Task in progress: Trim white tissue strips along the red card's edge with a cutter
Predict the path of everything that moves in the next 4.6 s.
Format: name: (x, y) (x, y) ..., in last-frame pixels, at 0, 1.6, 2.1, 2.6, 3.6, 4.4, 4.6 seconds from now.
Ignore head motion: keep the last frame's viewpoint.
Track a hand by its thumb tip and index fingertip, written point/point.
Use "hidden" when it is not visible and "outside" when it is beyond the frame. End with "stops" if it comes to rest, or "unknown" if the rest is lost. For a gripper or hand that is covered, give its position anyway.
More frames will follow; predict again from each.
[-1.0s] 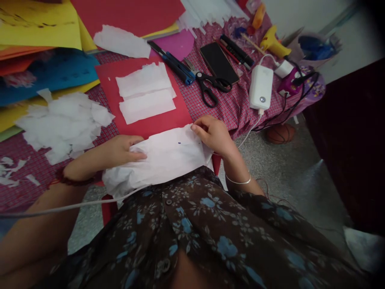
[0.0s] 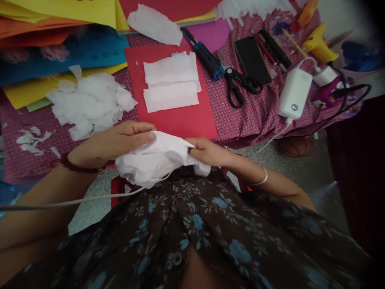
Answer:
white tissue sheet with a blue dot: (176, 150) hidden hidden (185, 88) (186, 139) stops
large white tissue sheet: (140, 163) hidden outside outside stops

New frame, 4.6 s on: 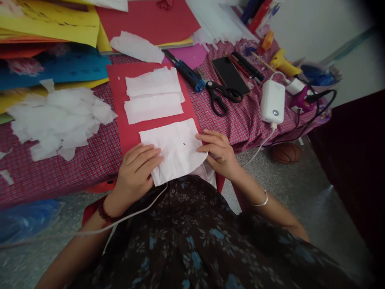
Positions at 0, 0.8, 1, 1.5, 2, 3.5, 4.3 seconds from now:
white tissue sheet with a blue dot: (173, 150) (174, 151) (174, 150) (174, 151) (173, 148) (150, 151) (152, 140)
left hand: (155, 165)/(165, 160) (151, 164)/(158, 166) (153, 164)/(159, 165) (161, 172)/(158, 170) (159, 167)/(162, 167) (162, 175)/(169, 179) (142, 137)/(133, 145)
right hand: (201, 151)/(195, 153) (202, 153)/(200, 154) (201, 153)/(200, 154) (199, 152)/(196, 146) (200, 149)/(194, 146) (194, 143)/(186, 138) (192, 145)/(186, 140)

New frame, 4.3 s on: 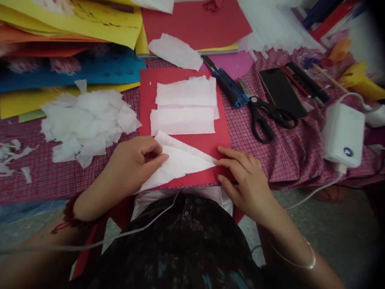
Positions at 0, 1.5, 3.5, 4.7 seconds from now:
white tissue sheet with a blue dot: (174, 159) (174, 174) (175, 184) (198, 205)
left hand: (164, 154)/(153, 164) (187, 257)/(188, 223) (170, 208)/(177, 181) (179, 208)/(180, 200)
right hand: (219, 173)/(214, 165) (218, 167)/(215, 163) (222, 171)/(216, 168) (215, 218)/(213, 205)

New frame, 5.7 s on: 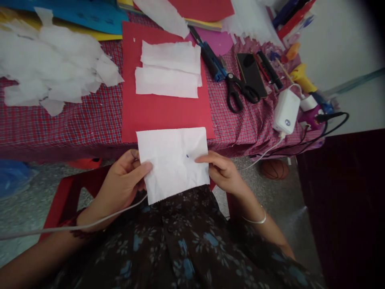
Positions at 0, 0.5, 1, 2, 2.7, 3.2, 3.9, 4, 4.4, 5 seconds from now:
white tissue sheet with a blue dot: (174, 163) (170, 128) (174, 118) (182, 106) hidden outside outside stops
folded white tissue strip: (164, 14) (164, 14) (164, 14) (164, 14) (164, 14) (164, 14) (168, 18) (166, 14) outside (172, 32)
left hand: (159, 165)/(146, 161) (113, 111)/(125, 103) (138, 115)/(139, 121) (176, 134)/(197, 111) unknown
right hand: (207, 166)/(194, 163) (207, 133)/(201, 127) (200, 116)/(199, 120) (202, 109)/(201, 117) (172, 52)/(165, 47) (177, 66)/(165, 60) (196, 39)/(190, 33) (194, 40)/(189, 33) (181, 22)/(183, 24) (184, 20)/(184, 39)

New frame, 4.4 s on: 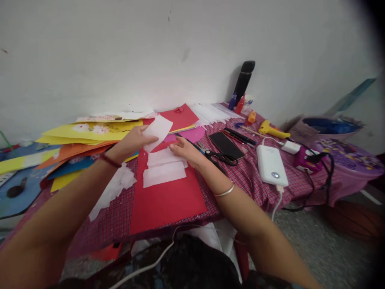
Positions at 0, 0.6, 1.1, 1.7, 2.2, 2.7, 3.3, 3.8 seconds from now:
folded white tissue strip: (156, 132) (158, 157) (156, 156) (157, 155) (156, 182) (140, 169) (124, 155) (115, 153)
left hand: (160, 137)/(159, 134) (158, 169)/(158, 166) (152, 164)/(153, 150) (157, 174)/(157, 169) (160, 185)/(165, 186) unknown
right hand: (166, 143)/(170, 139) (163, 151)/(169, 151) (169, 149)/(175, 149) (170, 146)/(177, 146) (157, 171)/(166, 170) (199, 143)/(197, 140) (195, 146)/(194, 142) (219, 165)/(216, 159)

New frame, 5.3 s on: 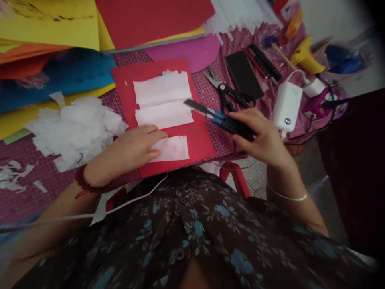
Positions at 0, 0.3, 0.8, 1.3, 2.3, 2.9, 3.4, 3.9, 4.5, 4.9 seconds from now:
blue and black utility knife: (224, 121) (224, 148) (219, 147) (217, 155) (205, 158) (208, 167) (210, 164) (209, 165) (203, 160) (207, 161)
left hand: (160, 151)/(166, 144) (178, 143)/(179, 142) (179, 143)/(180, 147) (178, 145)/(179, 149) (198, 145)/(203, 128) (194, 143)/(201, 123) (190, 142)/(195, 124) (189, 141)/(196, 124) (193, 143)/(196, 125) (193, 143)/(195, 125)
right hand: (232, 134)/(224, 113) (236, 157)/(226, 142) (232, 155)/(220, 143) (232, 161)/(218, 152) (219, 161)/(207, 153) (225, 176)/(215, 165) (226, 172)/(215, 161) (225, 174)/(214, 163) (214, 167)/(202, 157) (217, 165)/(205, 158)

